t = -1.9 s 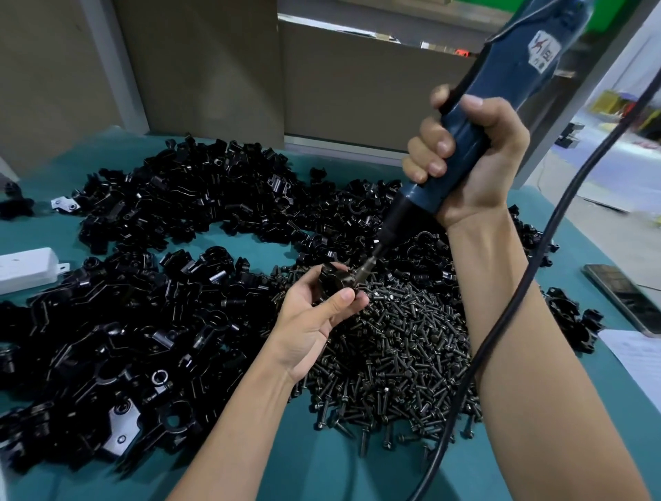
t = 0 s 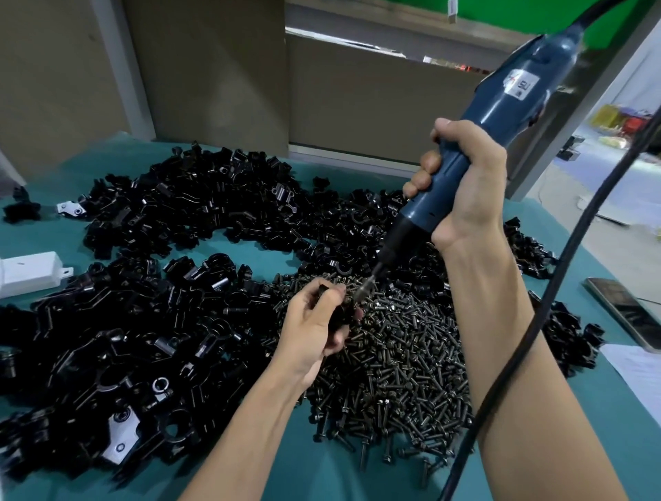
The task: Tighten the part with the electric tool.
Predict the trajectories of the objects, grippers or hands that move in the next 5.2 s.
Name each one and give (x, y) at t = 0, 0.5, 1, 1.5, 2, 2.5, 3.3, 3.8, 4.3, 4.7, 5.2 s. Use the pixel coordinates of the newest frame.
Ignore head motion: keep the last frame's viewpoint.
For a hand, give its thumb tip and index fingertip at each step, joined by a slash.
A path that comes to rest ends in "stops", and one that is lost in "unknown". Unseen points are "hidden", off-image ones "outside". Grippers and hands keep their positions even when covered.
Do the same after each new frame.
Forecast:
blue electric screwdriver: (480, 134) (473, 138) (466, 142) (484, 146) (467, 144) (444, 138) (445, 141) (441, 137) (441, 132) (450, 137) (463, 139)
black metal clamp: (337, 308) (338, 316) (337, 314) (345, 297) (349, 309) (348, 315) (343, 312) (342, 312) (343, 308) (345, 309) (329, 296)
left hand: (342, 292)/(339, 301) (337, 284)/(339, 305) (350, 279)/(337, 308) (363, 310)/(359, 294) (353, 287)/(362, 298) (353, 293)/(358, 307) (348, 290)/(351, 297) (345, 290)/(349, 300) (346, 290)/(346, 298) (348, 293)/(351, 298) (350, 287)/(347, 296)

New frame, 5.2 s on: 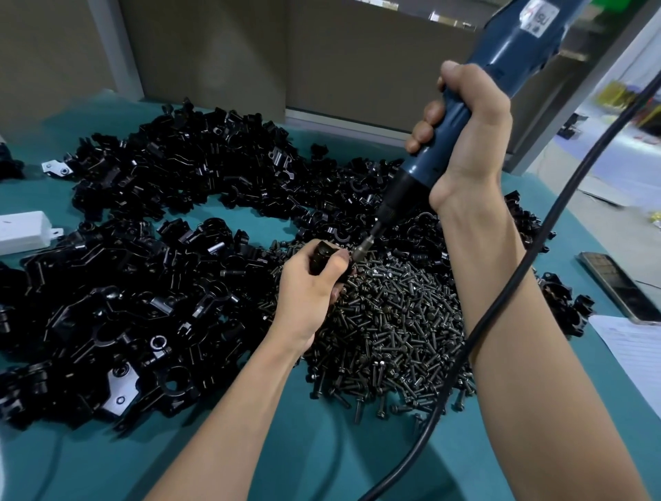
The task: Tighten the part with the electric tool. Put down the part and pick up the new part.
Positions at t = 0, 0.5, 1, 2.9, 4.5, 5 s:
blue electric screwdriver: (473, 93) (477, 113) (457, 106) (485, 115) (582, 350) (529, 351)
black metal clamp: (327, 260) (338, 270) (332, 270) (332, 274) (318, 261) (320, 262)
left hand: (348, 251)/(345, 261) (340, 235)/(350, 264) (344, 255)/(344, 276) (336, 255)/(348, 272) (312, 232)/(322, 255) (320, 242)/(321, 260)
right hand: (430, 76)/(437, 93) (438, 93)/(444, 109) (417, 96)/(427, 107) (439, 98)/(444, 113) (531, 331)/(572, 331) (511, 310)/(526, 306)

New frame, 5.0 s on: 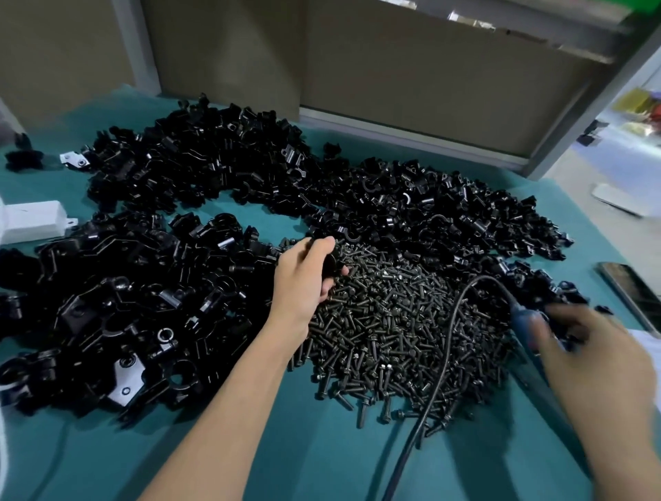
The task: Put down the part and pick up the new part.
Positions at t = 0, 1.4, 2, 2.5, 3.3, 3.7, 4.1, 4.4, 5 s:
blue electric screwdriver: (542, 362) (572, 399) (572, 399) (572, 399) (572, 399) (572, 399) (572, 399) (566, 384) (554, 366)
black metal clamp: (328, 260) (300, 246) (294, 246) (296, 247) (338, 270) (341, 271) (339, 271) (334, 266) (339, 271)
left hand: (329, 240)/(329, 259) (287, 216)/(304, 233) (283, 219)/(301, 234) (287, 221)/(302, 233) (341, 246)/(352, 262) (341, 246)/(349, 264) (339, 247)/(343, 263) (333, 228)/(343, 252) (341, 252)/(344, 263)
right hand: (525, 318)/(540, 315) (439, 327)/(415, 310) (303, 302)/(324, 296) (312, 301)/(317, 302) (357, 260)/(361, 250) (352, 267)/(354, 253) (407, 261)/(415, 223) (544, 374)/(583, 389) (515, 373)/(555, 385)

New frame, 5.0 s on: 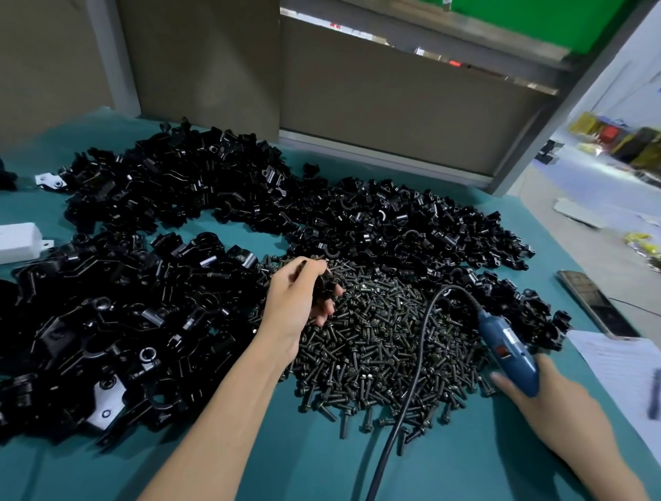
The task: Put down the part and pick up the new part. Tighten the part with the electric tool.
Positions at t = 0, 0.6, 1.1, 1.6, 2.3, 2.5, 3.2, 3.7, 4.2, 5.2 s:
blue electric screwdriver: (522, 367) (570, 249) (518, 170) (514, 151) (472, 148) (472, 147) (466, 147) (470, 151) (463, 155) (445, 142)
black metal clamp: (322, 285) (321, 278) (321, 281) (321, 284) (327, 289) (328, 289) (331, 295) (332, 301) stops
left hand: (324, 267)/(327, 278) (320, 250)/(324, 269) (320, 261)/(325, 276) (325, 264)/(326, 277) (331, 272)/(330, 280) (332, 271)/(330, 281) (334, 274)/(335, 285) (338, 279)/(336, 290) (343, 287)/(341, 294) (336, 282)/(335, 290)
right hand: (489, 376)/(525, 385) (643, 207)/(539, 225) (609, 137)/(505, 144) (506, 101)/(497, 126) (446, 115)/(449, 137) (446, 115)/(449, 136) (444, 113)/(443, 134) (451, 124)/(440, 134) (443, 131)/(432, 134) (407, 133)/(418, 130)

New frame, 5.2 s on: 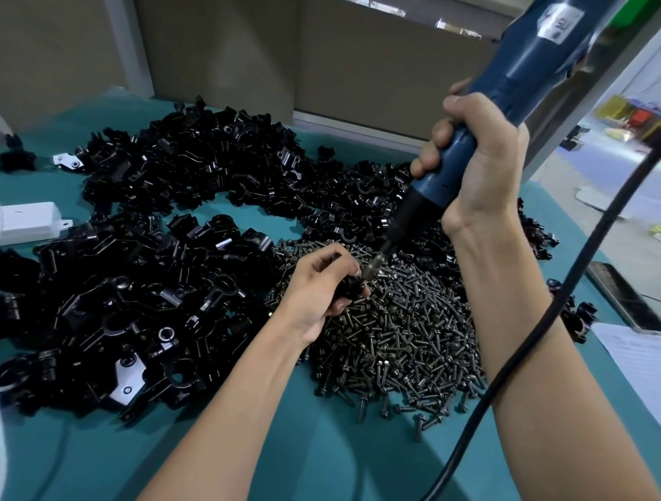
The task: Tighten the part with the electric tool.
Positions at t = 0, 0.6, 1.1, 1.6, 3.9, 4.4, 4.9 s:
blue electric screwdriver: (491, 108) (493, 109) (493, 107) (494, 104) hidden hidden (511, 122)
left hand: (353, 267)/(352, 275) (348, 265)/(347, 272) (350, 269)/(351, 277) (352, 263)/(352, 272) (349, 262)/(349, 281) (355, 267)/(356, 281) (352, 271)/(344, 289)

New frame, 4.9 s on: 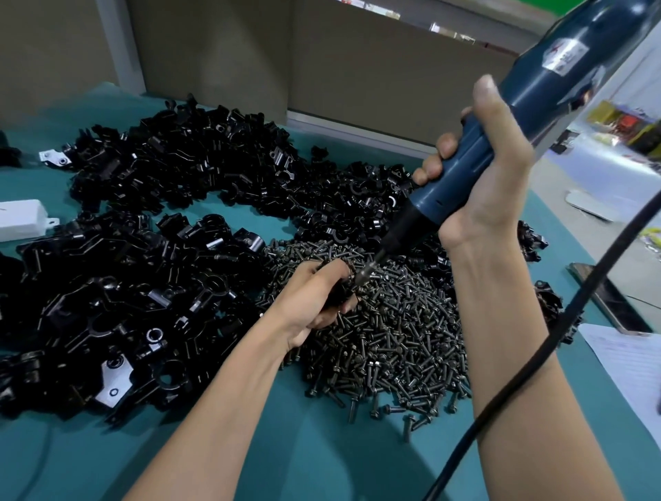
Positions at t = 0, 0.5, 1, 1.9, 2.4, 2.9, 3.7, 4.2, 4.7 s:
blue electric screwdriver: (501, 126) (496, 129) (495, 130) (545, 141) (558, 138) (538, 151) (530, 169) (545, 169) (553, 167)
black metal clamp: (340, 289) (339, 290) (340, 294) (345, 271) (345, 266) (345, 267) (341, 270) (345, 276) (345, 278)
left hand: (344, 272)/(335, 291) (344, 271)/(337, 290) (349, 276)/(338, 291) (371, 290)/(363, 278) (379, 276)/(371, 264) (383, 285)/(371, 263) (368, 268)/(355, 272) (376, 279)/(360, 287) (375, 287)/(365, 292)
right hand: (471, 93)/(456, 123) (452, 106)/(462, 128) (449, 112)/(455, 126) (525, 99)/(510, 118) (538, 102)/(528, 123) (510, 114)/(499, 132) (515, 140)/(494, 143) (536, 149)/(489, 136) (537, 156)/(492, 139)

